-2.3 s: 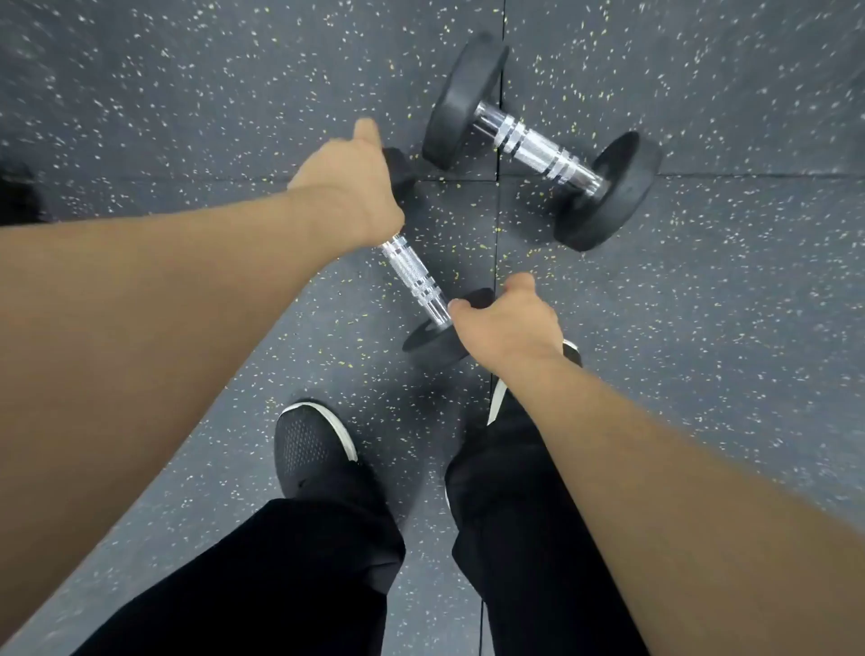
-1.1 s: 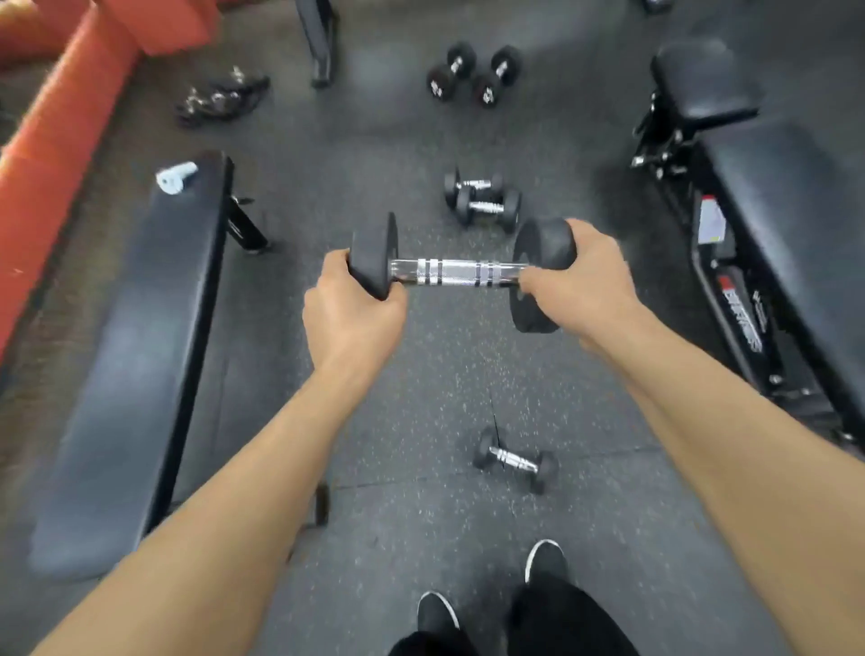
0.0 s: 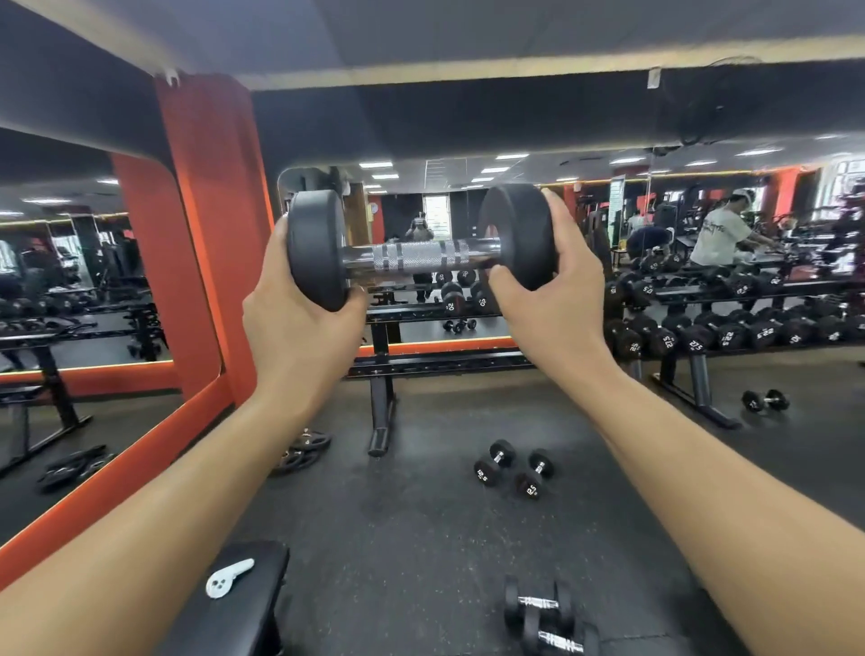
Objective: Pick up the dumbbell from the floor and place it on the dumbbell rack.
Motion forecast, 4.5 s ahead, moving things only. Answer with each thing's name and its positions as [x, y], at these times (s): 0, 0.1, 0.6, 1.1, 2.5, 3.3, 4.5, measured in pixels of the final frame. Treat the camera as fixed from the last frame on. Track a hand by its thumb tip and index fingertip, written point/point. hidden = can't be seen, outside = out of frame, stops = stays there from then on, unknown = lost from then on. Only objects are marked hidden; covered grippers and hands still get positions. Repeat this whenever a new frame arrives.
small black dumbbell with chrome handle: [422, 256] [404, 261] [412, 254] [398, 242] [385, 275] [365, 336] [358, 356]
left hand: [359, 281]/[300, 210] [356, 285]/[310, 226] [386, 268]/[363, 238] [380, 253]/[366, 233] [380, 286]/[371, 284] [365, 336]/[358, 338] [354, 349]/[346, 351]
right hand: [497, 268]/[539, 190] [472, 271]/[510, 206] [444, 258]/[454, 227] [420, 245]/[432, 222] [393, 271]/[392, 264] [369, 326]/[364, 323] [357, 345]/[352, 343]

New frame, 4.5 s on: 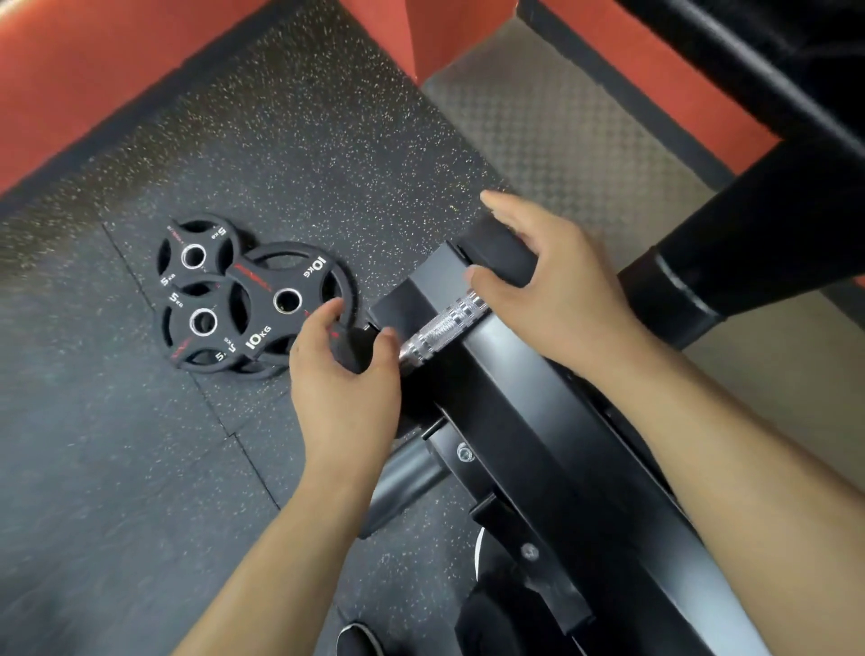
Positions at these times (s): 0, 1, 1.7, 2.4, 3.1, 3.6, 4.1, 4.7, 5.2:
small black dumbbell with chrome handle: [439, 329] [456, 305] stops

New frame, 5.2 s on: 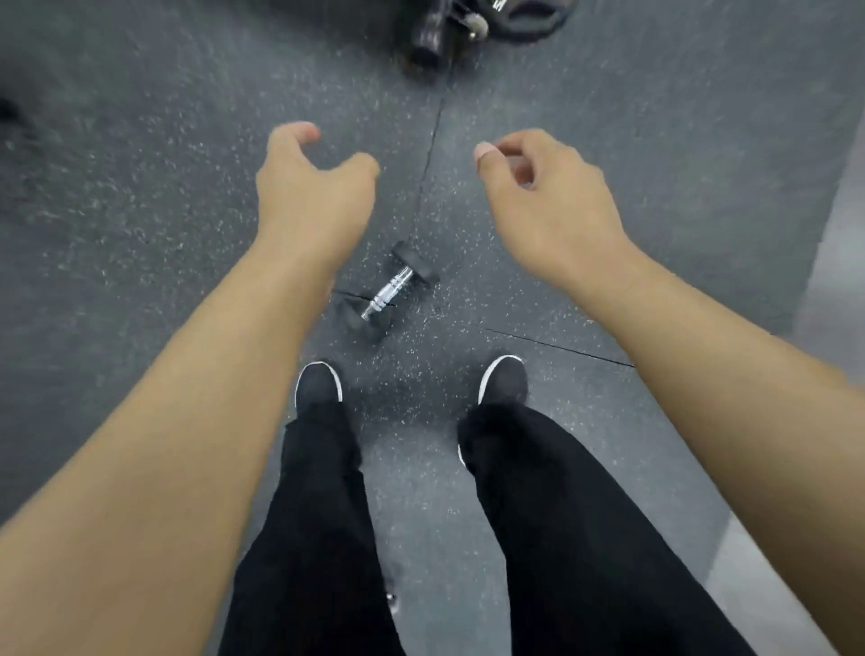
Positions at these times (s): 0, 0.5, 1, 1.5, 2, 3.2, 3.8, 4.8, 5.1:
small black dumbbell with chrome handle: [388, 292] [388, 292] [388, 292] [393, 295] [238, 211] hidden hidden hidden hidden
left hand: [358, 154]/[312, 120] [366, 311]/[332, 309] [367, 300]/[317, 325] [375, 323]/[362, 309] [169, 287]/[113, 236] unknown
right hand: [484, 137]/[490, 151] [416, 269]/[427, 244] [404, 274]/[413, 237] [415, 275]/[401, 266] [282, 168]/[235, 108] unknown

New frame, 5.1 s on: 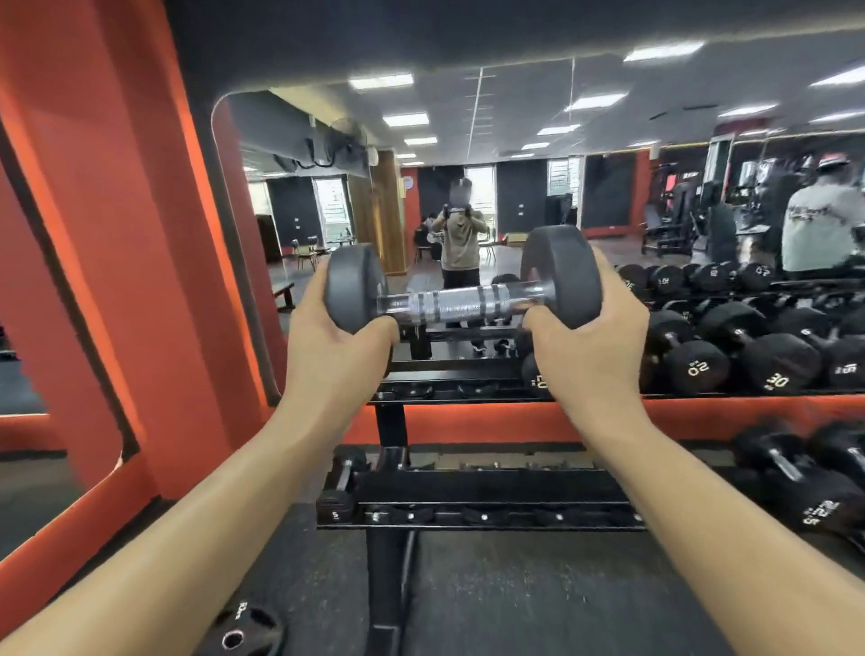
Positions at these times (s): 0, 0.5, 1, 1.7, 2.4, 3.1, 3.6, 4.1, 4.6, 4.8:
small black dumbbell with chrome handle: [461, 303] [452, 296] [408, 376] [396, 458] [408, 471] hidden hidden hidden hidden hidden
left hand: [389, 330]/[360, 255] [434, 293]/[424, 285] [392, 372]/[383, 371] [395, 477]/[385, 479] [392, 480]/[378, 492] [283, 325]/[279, 315] [78, 190]/[51, 166] unknown
right hand: [534, 305]/[551, 246] [497, 282]/[501, 269] [431, 351]/[431, 345] [405, 436]/[397, 437] [396, 454]/[391, 450] [303, 315]/[292, 309] [134, 195]/[94, 169] unknown

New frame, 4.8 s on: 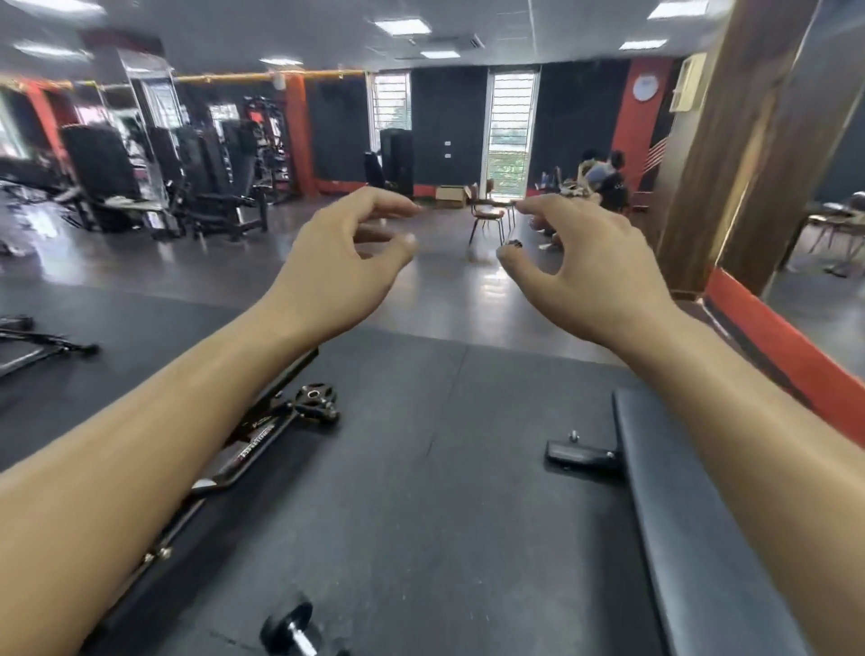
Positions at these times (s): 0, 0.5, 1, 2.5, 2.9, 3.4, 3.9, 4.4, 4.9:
thicker black dumbbell with chrome handle: [301, 640] [301, 640] [301, 640] [301, 640] [301, 640] [301, 640] [301, 640] [303, 641] [302, 619]
left hand: [410, 235]/[420, 209] [426, 174]/[428, 157] [381, 168]/[378, 157] [248, 366]/[231, 377] [223, 451]/[209, 470] [262, 575]/[258, 600] [304, 645]/outside outside [319, 629]/[317, 645]
right hand: [503, 246]/[517, 208] [466, 182]/[471, 163] [397, 174]/[395, 163] [233, 352]/[198, 367] [206, 428]/[177, 445] [242, 548]/[217, 563] [288, 619]/[252, 623] [288, 627]/[264, 633] [288, 602]/[268, 617]

